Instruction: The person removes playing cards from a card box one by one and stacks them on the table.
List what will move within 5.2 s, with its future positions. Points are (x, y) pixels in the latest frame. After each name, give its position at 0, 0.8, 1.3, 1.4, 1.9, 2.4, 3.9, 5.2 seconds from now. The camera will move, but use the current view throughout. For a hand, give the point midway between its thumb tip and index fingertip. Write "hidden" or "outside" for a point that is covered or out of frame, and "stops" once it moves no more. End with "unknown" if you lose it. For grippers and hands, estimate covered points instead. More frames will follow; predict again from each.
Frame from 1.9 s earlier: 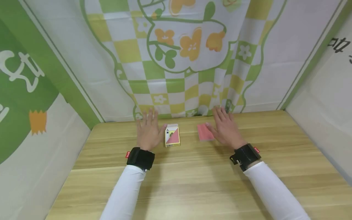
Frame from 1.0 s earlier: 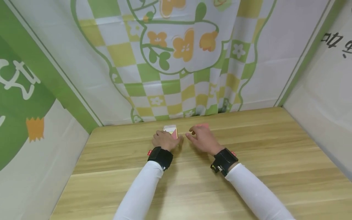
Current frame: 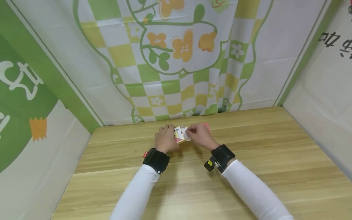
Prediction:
red-backed playing card: hidden (188, 135) (188, 134) (188, 134) (190, 135) (190, 136) (199, 128) (199, 130)
right hand: (181, 132) (184, 137) (189, 132) (186, 132) (186, 136) (185, 138) (195, 127) (194, 129)

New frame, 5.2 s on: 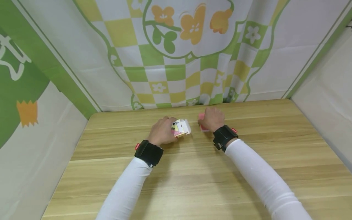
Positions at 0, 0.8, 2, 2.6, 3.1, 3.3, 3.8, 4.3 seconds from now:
red-backed playing card: hidden hidden hidden (194, 127) (195, 128) (196, 128) (196, 128) (203, 116)
left hand: (172, 129) (172, 130) (180, 130) (178, 130) (178, 130) (177, 131) (177, 131) (172, 128)
right hand: (198, 120) (198, 121) (187, 130) (194, 128) (187, 130) (188, 130) (191, 131) (198, 120)

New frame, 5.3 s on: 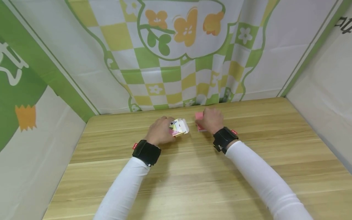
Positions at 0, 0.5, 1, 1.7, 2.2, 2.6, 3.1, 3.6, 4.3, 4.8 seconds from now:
right hand: (196, 121) (196, 121) (196, 122) (196, 122) (195, 122) (187, 120) (180, 130) (182, 133) (191, 130) (183, 135)

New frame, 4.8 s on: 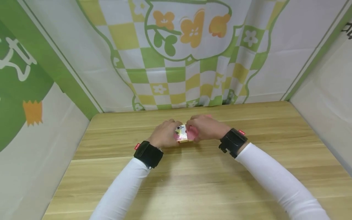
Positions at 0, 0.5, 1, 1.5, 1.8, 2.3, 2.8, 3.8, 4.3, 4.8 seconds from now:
red-backed playing card: (193, 133) (197, 130) (202, 123) (204, 120) (204, 122) (203, 123) (203, 123) (204, 123) (203, 123) (207, 119)
right hand: (186, 136) (190, 132) (195, 124) (196, 116) (196, 117) (196, 119) (196, 120) (196, 121) (196, 121) (183, 128)

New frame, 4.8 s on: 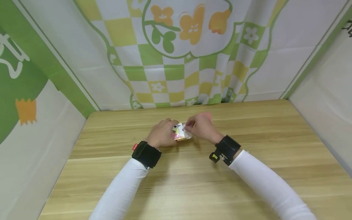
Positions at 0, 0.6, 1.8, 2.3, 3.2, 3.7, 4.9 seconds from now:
red-backed playing card: hidden hidden (190, 133) (197, 127) (201, 120) (203, 119) (202, 122)
right hand: (181, 127) (182, 133) (183, 132) (189, 128) (194, 121) (194, 115) (195, 116)

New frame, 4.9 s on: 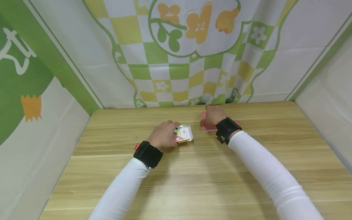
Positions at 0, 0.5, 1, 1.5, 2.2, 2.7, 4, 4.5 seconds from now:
right hand: (199, 116) (199, 117) (199, 118) (199, 118) (198, 117) (183, 129) (190, 130) (191, 132)

